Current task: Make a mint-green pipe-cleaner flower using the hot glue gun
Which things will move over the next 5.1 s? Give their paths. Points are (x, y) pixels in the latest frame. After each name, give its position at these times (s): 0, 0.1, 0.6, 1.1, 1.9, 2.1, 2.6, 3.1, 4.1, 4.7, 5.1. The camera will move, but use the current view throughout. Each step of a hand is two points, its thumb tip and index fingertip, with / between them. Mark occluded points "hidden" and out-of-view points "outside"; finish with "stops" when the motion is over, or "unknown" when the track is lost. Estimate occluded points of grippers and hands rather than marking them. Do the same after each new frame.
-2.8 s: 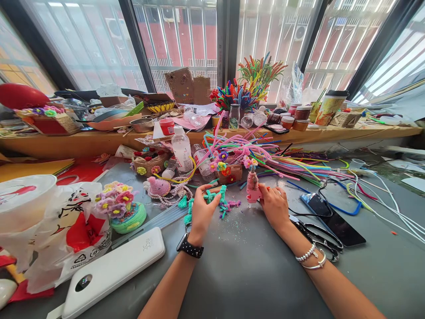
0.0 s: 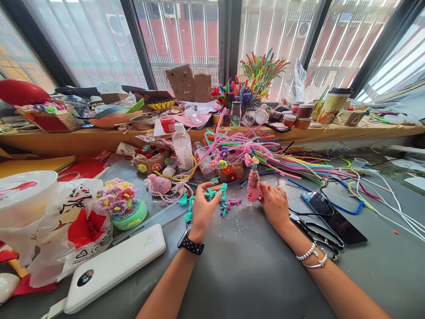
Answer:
pink hot glue gun: (254, 186) (254, 186) (260, 182) (267, 178) (268, 183) (268, 182) (266, 185) stops
right hand: (264, 193)/(260, 186) (265, 193)/(260, 185) (265, 191)/(266, 177) (273, 186)/(269, 188) (260, 194)/(267, 189) (260, 194)/(267, 187) (257, 194)/(266, 193) (259, 194)/(265, 191) (258, 195)/(264, 191) stops

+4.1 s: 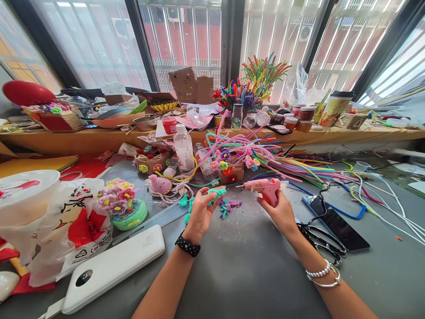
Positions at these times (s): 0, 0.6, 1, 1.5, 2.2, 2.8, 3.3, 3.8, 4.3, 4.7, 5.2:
mint-green pipe-cleaner flower: (217, 192) (220, 193) (220, 193) (219, 194) (222, 195) (226, 193) stops
left hand: (217, 193)/(207, 189) (222, 192)/(219, 188) (222, 193)/(220, 191) (218, 192)/(217, 186) (222, 191)/(219, 189) (225, 194)/(220, 197) (226, 194)/(222, 201) stops
right hand: (258, 198)/(265, 194) (259, 198)/(265, 195) (258, 198)/(265, 197) (258, 198)/(265, 196) (258, 198)/(266, 197) (262, 199)/(268, 204) (264, 199)/(269, 204) (264, 199)/(268, 204) (260, 198)/(268, 196) (262, 198)/(268, 203) (264, 198)/(267, 202)

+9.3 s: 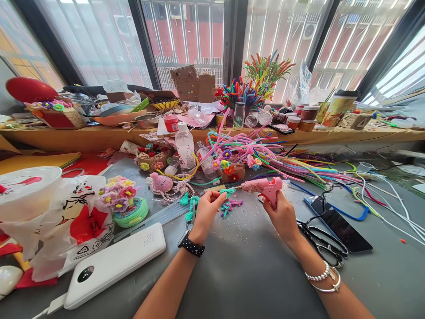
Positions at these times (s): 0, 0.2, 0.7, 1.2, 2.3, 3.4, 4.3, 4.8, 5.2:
right hand: (266, 198)/(268, 200) (267, 199)/(268, 199) (267, 199)/(267, 199) (267, 199)/(267, 198) (269, 198)/(270, 198) (265, 195)/(268, 193) (265, 196)/(271, 193) (263, 196)/(273, 188) (265, 198)/(269, 195)

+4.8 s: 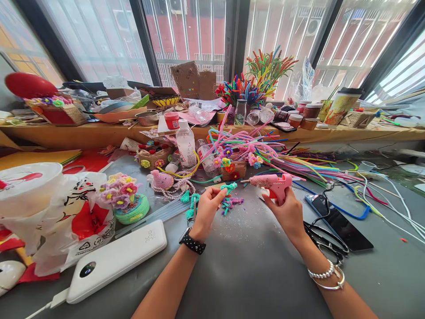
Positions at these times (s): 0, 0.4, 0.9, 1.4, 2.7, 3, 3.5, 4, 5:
left hand: (229, 189)/(223, 195) (228, 188)/(224, 195) (227, 188)/(224, 194) (228, 188)/(225, 195) (228, 188)/(224, 193) (229, 189)/(225, 195) (230, 190)/(225, 195) (230, 189)/(225, 193) (222, 186)/(221, 186)
right hand: (264, 194)/(274, 186) (266, 195)/(270, 193) (267, 196)/(270, 199) (268, 196)/(270, 196) (265, 194)/(273, 193) (264, 194)/(272, 192) (266, 194)/(275, 198) (266, 193)/(274, 196) (266, 194)/(272, 192)

